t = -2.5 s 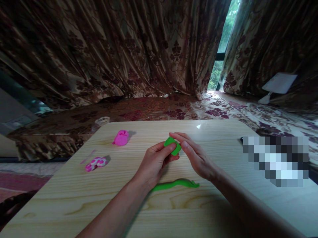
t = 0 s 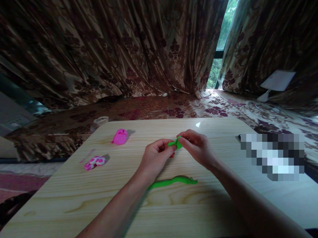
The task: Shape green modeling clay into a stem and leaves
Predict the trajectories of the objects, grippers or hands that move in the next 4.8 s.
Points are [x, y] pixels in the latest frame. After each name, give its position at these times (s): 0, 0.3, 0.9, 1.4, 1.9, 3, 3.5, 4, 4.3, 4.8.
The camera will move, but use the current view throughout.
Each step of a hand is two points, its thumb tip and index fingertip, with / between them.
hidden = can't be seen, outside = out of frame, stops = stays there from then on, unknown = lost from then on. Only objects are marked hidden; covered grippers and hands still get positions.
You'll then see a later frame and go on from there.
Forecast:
small flat green clay piece: [175, 143] [173, 140] [173, 140] [169, 124] [178, 135] [178, 145] [177, 145] [180, 146] [180, 150] [180, 150]
left hand: [177, 147]/[177, 145] [177, 146]/[175, 145] [172, 141]/[174, 138] [174, 126]/[172, 126] [180, 137]/[179, 134] [180, 143]/[179, 140] [182, 146]/[182, 144] [183, 145]/[186, 147] [184, 147]/[186, 145] [182, 147]/[185, 149]
right hand: [180, 140]/[178, 140] [181, 137]/[177, 130] [177, 143]/[176, 134] [186, 132]/[183, 127] [184, 137]/[180, 134] [186, 142]/[173, 134] [192, 135]/[175, 134] [195, 132]/[176, 136] [193, 136]/[175, 140] [189, 139]/[173, 139]

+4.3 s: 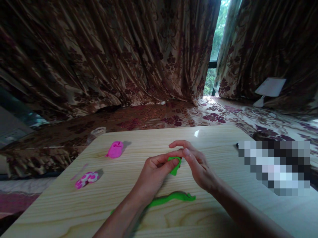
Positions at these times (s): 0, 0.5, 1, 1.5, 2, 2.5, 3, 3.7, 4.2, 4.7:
small flat green clay piece: [174, 165] [174, 165] [175, 163] [168, 157] [171, 159] [173, 157] [178, 161] stops
left hand: [179, 161]/[182, 158] [177, 161]/[181, 163] [177, 160]/[180, 164] [170, 152]/[173, 152] [173, 156]/[173, 152] [173, 157]/[173, 153] [176, 159]/[177, 156] [174, 158]/[176, 156] stops
right hand: [187, 149]/[169, 155] [183, 153]/[167, 153] [184, 151]/[168, 151] [182, 148]/[174, 143] [175, 155]/[173, 156] [178, 151]/[174, 149] [182, 150]/[167, 151] [186, 147]/[169, 148] [184, 148]/[168, 149] [185, 146]/[169, 153]

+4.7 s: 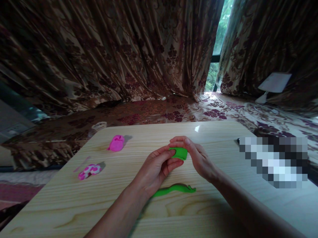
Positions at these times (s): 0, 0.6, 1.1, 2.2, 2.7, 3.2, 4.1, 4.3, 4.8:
small flat green clay piece: [179, 153] [179, 156] [179, 155] [176, 155] [174, 157] [172, 156] [173, 149] [173, 151] [174, 149]
right hand: [187, 139]/[170, 146] [184, 142]/[170, 150] [186, 140]/[171, 145] [186, 137]/[173, 144] [183, 142]/[169, 146] [182, 143]/[169, 141] [177, 147]/[175, 145] [176, 149]/[175, 149] [179, 143]/[176, 145]

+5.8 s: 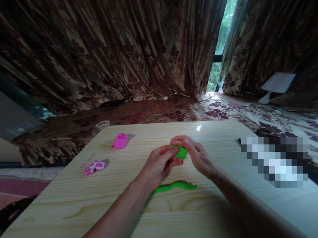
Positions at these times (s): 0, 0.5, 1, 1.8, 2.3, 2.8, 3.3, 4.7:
small flat green clay piece: [180, 152] [178, 150] [175, 151] [175, 158] stops
left hand: [179, 150]/[181, 149] [176, 147]/[177, 149] [174, 147]/[174, 148] [166, 154]/[171, 151] [170, 162]/[175, 161] [170, 161]/[173, 162] [171, 162]/[173, 163] [170, 156]/[172, 152]
right hand: [185, 140]/[171, 145] [180, 144]/[176, 139] [178, 150]/[176, 146] [183, 155]/[179, 154] [182, 162]/[179, 158] [182, 162]/[180, 161] [182, 162]/[177, 163] [180, 156]/[180, 156]

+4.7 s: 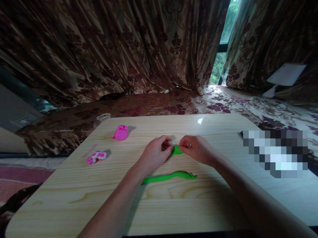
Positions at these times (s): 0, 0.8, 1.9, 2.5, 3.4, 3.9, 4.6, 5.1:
small flat green clay piece: [177, 150] [190, 140] [254, 175] [257, 177] [255, 177] [256, 177] [253, 175] [195, 138]
left hand: [171, 148]/[173, 143] [188, 141]/[186, 139] [245, 172]/[243, 174] [250, 183]/[250, 181] [249, 181]/[248, 176] [250, 181]/[249, 178] [251, 176]/[248, 175] [199, 132]/[199, 135]
right hand: [181, 148]/[181, 148] [195, 140]/[193, 138] [262, 171]/[252, 168] [273, 186]/[261, 180] [278, 185]/[263, 177] [275, 184]/[261, 176] [265, 174]/[262, 174] [203, 129]/[199, 131]

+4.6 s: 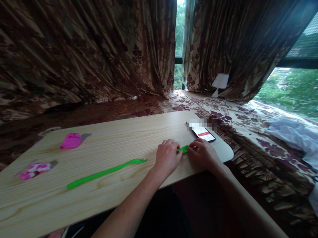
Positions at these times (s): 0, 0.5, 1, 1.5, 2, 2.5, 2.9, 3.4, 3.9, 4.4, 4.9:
small flat green clay piece: [184, 149] [135, 131] [116, 140] [119, 140] [119, 137] [120, 138] [118, 137] [117, 138] [117, 139] [116, 139] [119, 140]
left hand: [181, 150]/[181, 151] [136, 125]/[139, 129] [116, 134]/[123, 135] [118, 138]/[124, 137] [116, 137]/[122, 135] [119, 138]/[124, 139] [119, 138]/[123, 139] [118, 136]/[122, 136] [117, 138]/[121, 138] [117, 138]/[120, 138] [121, 142]/[124, 138]
right hand: [190, 147]/[190, 148] [139, 123]/[139, 125] [119, 132]/[118, 135] [118, 133]/[119, 136] [121, 129]/[121, 135] [120, 129]/[118, 130] [119, 131]/[115, 131] [119, 126]/[106, 133] [119, 126]/[106, 133] [119, 128]/[106, 134] [118, 127]/[109, 134]

